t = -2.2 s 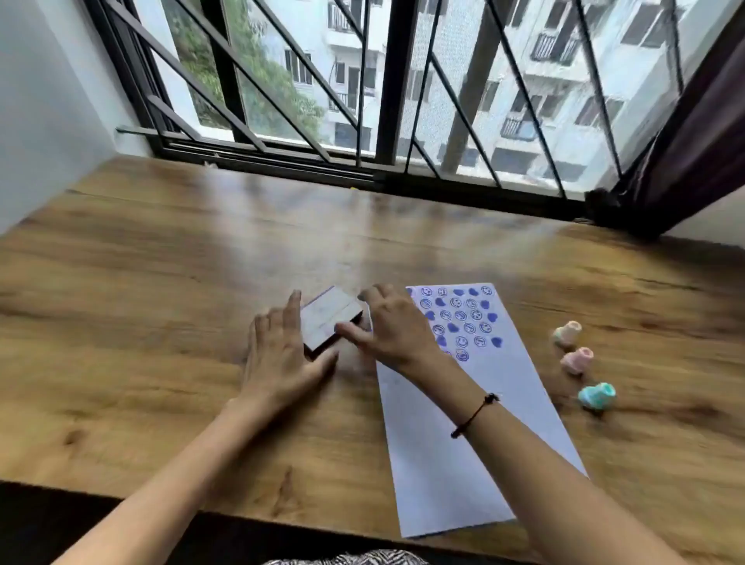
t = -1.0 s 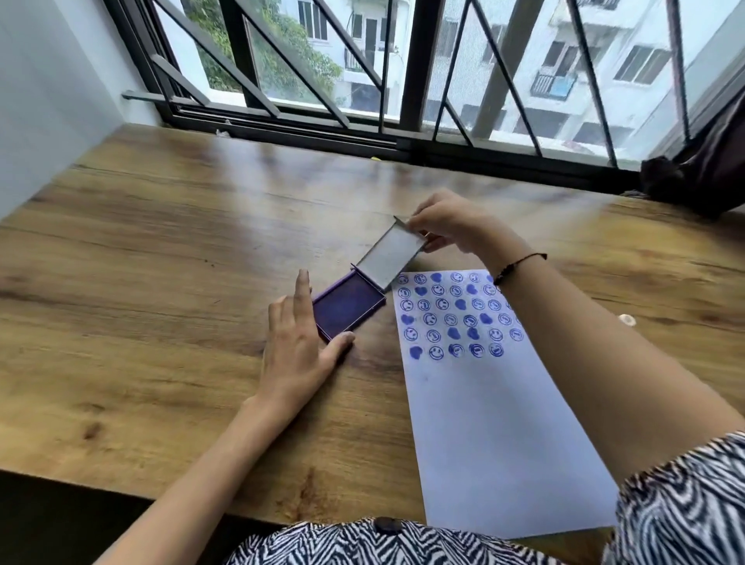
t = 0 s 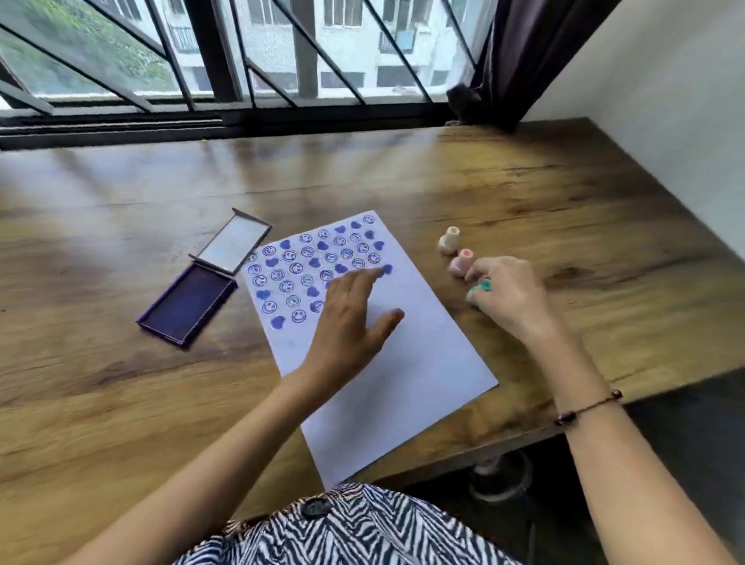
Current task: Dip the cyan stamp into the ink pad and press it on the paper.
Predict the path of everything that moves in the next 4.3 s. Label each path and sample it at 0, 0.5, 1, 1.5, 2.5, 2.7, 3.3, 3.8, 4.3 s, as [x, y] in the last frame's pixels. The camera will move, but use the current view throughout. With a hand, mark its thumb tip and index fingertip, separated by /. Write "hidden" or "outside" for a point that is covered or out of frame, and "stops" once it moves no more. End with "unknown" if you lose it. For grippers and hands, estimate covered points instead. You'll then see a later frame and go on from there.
cyan stamp: [482, 289] [346, 296] [187, 285] [166, 303] [375, 284] [372, 282] [365, 280] [373, 272] [381, 271]
cyan stamp cap: hidden [340, 297] [172, 340] [144, 342] [334, 295] stops
left hand: [397, 306]/[383, 264] [338, 308]/[338, 285] [173, 337]/[175, 333] [148, 340]/[145, 334] [335, 301]/[332, 293] stops
right hand: [477, 289]/[466, 278] [354, 294]/[351, 286] [200, 282]/[190, 271] [185, 302]/[173, 299] [379, 283]/[370, 275] [376, 279]/[368, 271] [373, 279]/[366, 274] [376, 268]/[365, 267] [377, 276]/[370, 266]

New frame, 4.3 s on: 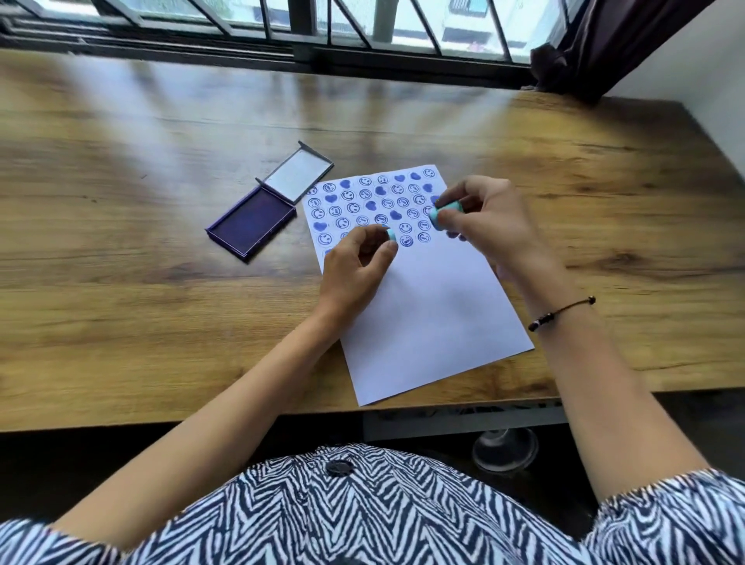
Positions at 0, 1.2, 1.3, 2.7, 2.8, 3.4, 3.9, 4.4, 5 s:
cyan stamp: [446, 212] [353, 211] [295, 195] [461, 222] [456, 226] [441, 230] [439, 229] [477, 196] [472, 234]
cyan stamp cap: [391, 234] [309, 248] [269, 252] [409, 212] [407, 210] [402, 212] [404, 213] [405, 214] [451, 232]
left hand: [393, 241]/[390, 231] [309, 248]/[314, 243] [267, 250]/[272, 248] [408, 215]/[404, 209] [408, 213]/[404, 209] [404, 215]/[400, 211] [405, 218]/[402, 211] [407, 218]/[403, 214] [450, 244]/[450, 227]
right hand: [436, 221]/[432, 210] [347, 218]/[341, 207] [290, 198]/[280, 190] [453, 226]/[449, 216] [454, 230]/[447, 223] [447, 225]/[444, 221] [445, 226]/[439, 220] [479, 194]/[472, 187] [475, 228]/[469, 220]

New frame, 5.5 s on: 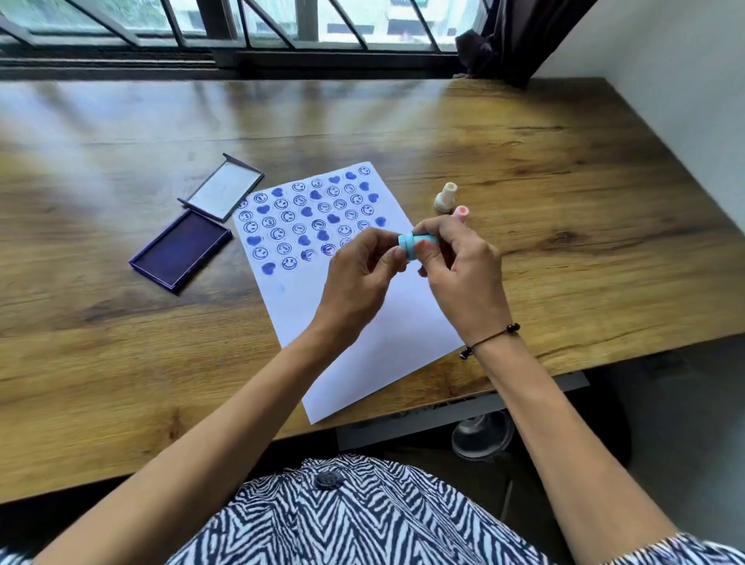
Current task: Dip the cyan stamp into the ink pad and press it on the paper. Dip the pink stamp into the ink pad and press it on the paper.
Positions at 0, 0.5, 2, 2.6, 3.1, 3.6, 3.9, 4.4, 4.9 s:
cyan stamp: [418, 245] [336, 137] [314, 152] stops
pink stamp: [461, 214] hidden [220, 231] [145, 240] [356, 208] [399, 225] [394, 228] [392, 228] [434, 200]
pink stamp cap: hidden hidden [216, 239] [122, 278] [277, 226] [332, 232] stops
left hand: [402, 248]/[408, 241] [322, 177]/[337, 181] [224, 235]/[228, 234] [122, 275]/[127, 267] [280, 230]/[286, 226] [333, 238]/[328, 224] stops
right hand: [421, 237]/[415, 234] [338, 134]/[329, 128] [228, 232]/[223, 228] [162, 235]/[150, 239] [356, 209]/[350, 198] [404, 214]/[397, 215] [405, 218]/[395, 222] [403, 219]/[394, 223] [441, 194]/[431, 195]

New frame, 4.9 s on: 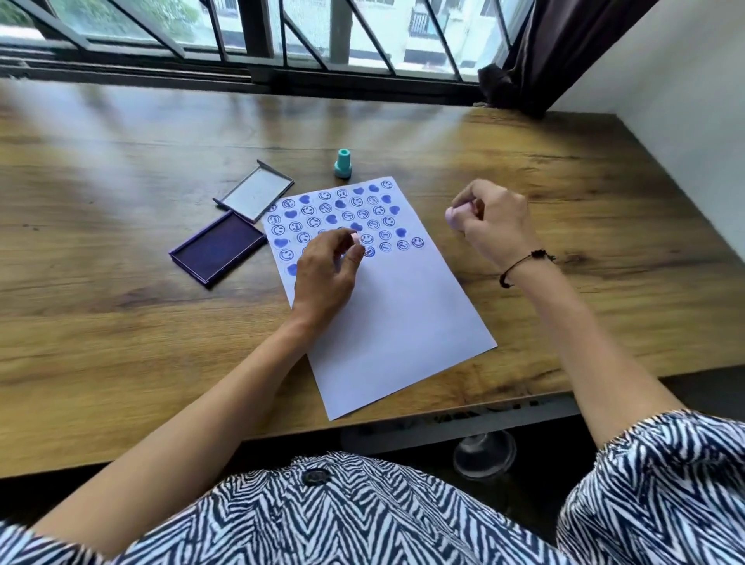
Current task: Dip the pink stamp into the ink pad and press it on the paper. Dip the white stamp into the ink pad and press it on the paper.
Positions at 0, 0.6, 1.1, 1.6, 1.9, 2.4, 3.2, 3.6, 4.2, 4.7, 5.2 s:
pink stamp: [459, 214] [380, 239] [368, 238] [384, 180] [366, 169] [370, 164] stops
white stamp: [467, 211] [467, 211] [467, 211] [467, 211] [467, 211] [465, 216] [214, 256] [208, 219] [206, 229] [296, 197] [427, 219]
white stamp cap: hidden hidden hidden hidden hidden hidden [202, 262] [177, 283] [172, 267] [242, 237] [390, 222]
left hand: [359, 242]/[354, 233] [368, 245]/[376, 237] [359, 234]/[374, 251] [353, 200]/[369, 215] [357, 201]/[372, 211] [397, 235]/[411, 234] [208, 262]/[211, 263] [169, 275]/[173, 281] [169, 259]/[173, 266] [237, 231]/[248, 242] [393, 224]/[392, 227]
right hand: [464, 210]/[455, 210] [369, 233]/[373, 232] [368, 232]/[368, 233] [386, 179]/[381, 175] [368, 158]/[366, 152] [466, 213]/[463, 205] [220, 242]/[208, 247] [207, 213]/[200, 210] [205, 218]/[193, 222] [293, 199]/[287, 192] [425, 218]/[417, 215]

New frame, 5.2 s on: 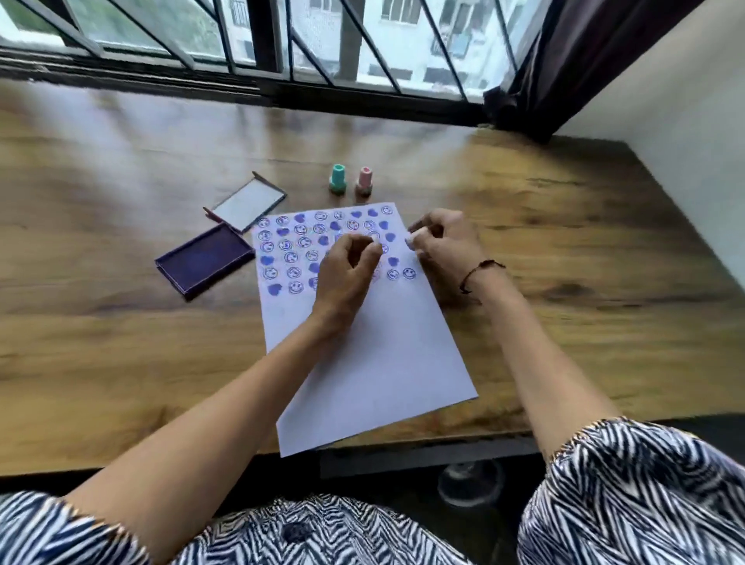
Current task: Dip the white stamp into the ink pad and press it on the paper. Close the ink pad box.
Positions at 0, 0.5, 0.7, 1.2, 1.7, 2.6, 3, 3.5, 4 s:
white stamp: [417, 239] [407, 243] [403, 247] [403, 241] [404, 241] [421, 251] [412, 256] [394, 190] [382, 184]
white stamp cap: [376, 241] [373, 240] [373, 241] [379, 243] [383, 245] [401, 248] [401, 257] hidden hidden
left hand: [379, 243]/[378, 246] [373, 241]/[375, 243] [373, 241]/[376, 244] [381, 244]/[381, 246] [384, 248]/[384, 246] [402, 252]/[406, 244] [399, 262]/[404, 254] [357, 223]/[360, 212] [270, 214]/[267, 199]
right hand: [414, 238]/[407, 234] [407, 240]/[403, 236] [405, 240]/[399, 239] [407, 242]/[400, 242] [408, 241]/[399, 240] [417, 249]/[417, 245] [410, 254]/[409, 248] [395, 188]/[391, 185] [392, 175]/[393, 148]

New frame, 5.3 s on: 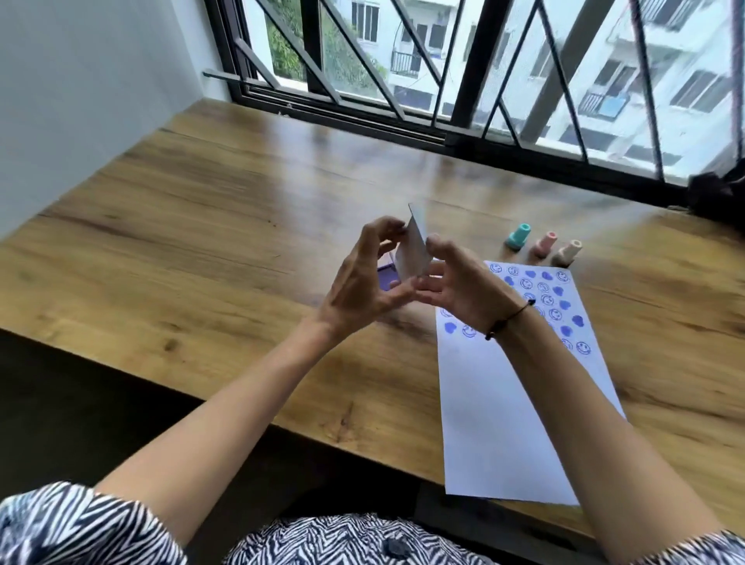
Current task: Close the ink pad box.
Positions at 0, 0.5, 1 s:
purple ink pad box with hinged lid: [404, 262] [390, 289] [388, 287]
left hand: [423, 278]/[396, 224] [392, 329]/[355, 233] [394, 332]/[354, 237]
right hand: [414, 244]/[400, 250] [379, 307]/[414, 270] [369, 303]/[409, 265]

